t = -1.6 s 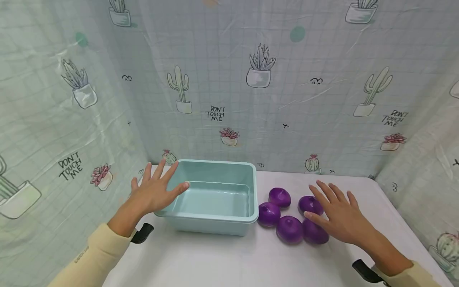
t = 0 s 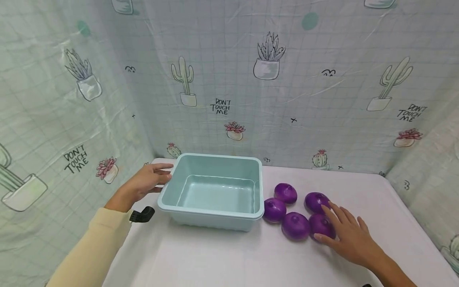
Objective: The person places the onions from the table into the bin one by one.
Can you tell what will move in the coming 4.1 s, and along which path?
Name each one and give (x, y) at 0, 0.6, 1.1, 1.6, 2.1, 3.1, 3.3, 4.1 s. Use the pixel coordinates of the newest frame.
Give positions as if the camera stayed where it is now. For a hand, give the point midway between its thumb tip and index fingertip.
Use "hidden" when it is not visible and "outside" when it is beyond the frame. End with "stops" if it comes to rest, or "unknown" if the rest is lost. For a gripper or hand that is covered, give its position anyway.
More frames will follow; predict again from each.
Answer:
purple onion: (322, 227) (322, 227) (322, 227) (323, 226) (324, 229) (326, 221) (322, 218) (295, 202)

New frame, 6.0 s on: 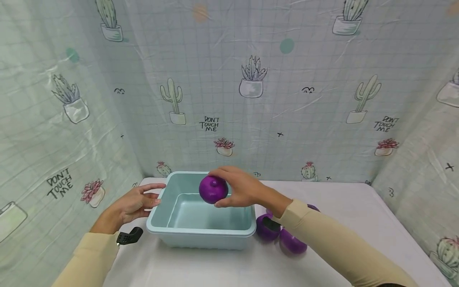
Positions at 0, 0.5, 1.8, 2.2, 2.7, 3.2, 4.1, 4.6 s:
purple onion: (213, 189) (199, 189) (191, 197) (190, 198) (186, 200) (186, 202) (191, 210) (191, 210)
right hand: (210, 192) (195, 191) (187, 199) (186, 200) (184, 201) (184, 204) (213, 193) (284, 225)

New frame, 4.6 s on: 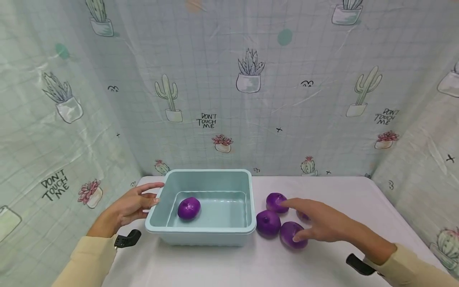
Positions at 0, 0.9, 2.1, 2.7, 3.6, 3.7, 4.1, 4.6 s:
purple onion: (293, 235) (291, 233) (281, 216) (252, 208) (215, 202) (211, 201) (196, 198) (185, 203)
right hand: (284, 223) (288, 236) (278, 222) (248, 214) (211, 208) (207, 207) (193, 205) (182, 208)

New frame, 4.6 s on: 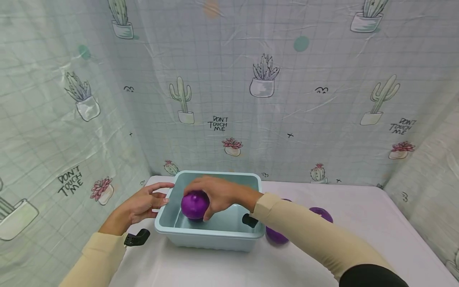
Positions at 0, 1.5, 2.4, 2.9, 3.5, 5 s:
purple onion: (195, 205) (188, 223) stops
purple onion: (321, 215) (321, 215) (321, 215) (321, 215) (320, 219) (262, 193)
right hand: (192, 210) (186, 222) (265, 188) (314, 211) (313, 220) (258, 197)

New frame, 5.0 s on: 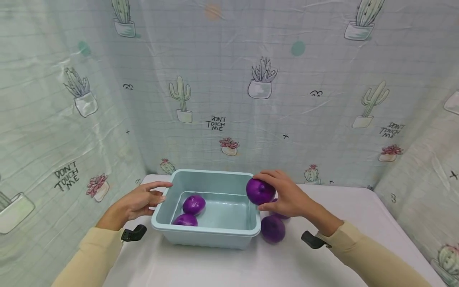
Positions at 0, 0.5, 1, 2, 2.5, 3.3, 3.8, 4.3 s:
purple onion: (260, 191) (234, 179) (220, 174) (209, 187) (207, 193) (211, 199) (212, 200) (216, 209)
right hand: (255, 195) (227, 183) (214, 176) (204, 190) (204, 197) (208, 203) stops

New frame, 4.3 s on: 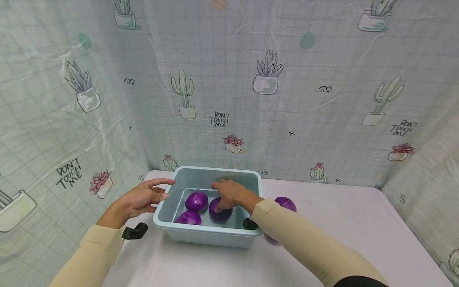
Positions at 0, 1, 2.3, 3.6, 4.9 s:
purple onion: (273, 237) (273, 237) (283, 231) (235, 206) (217, 217)
right hand: (211, 200) (270, 207) (277, 233) (233, 212) (213, 221)

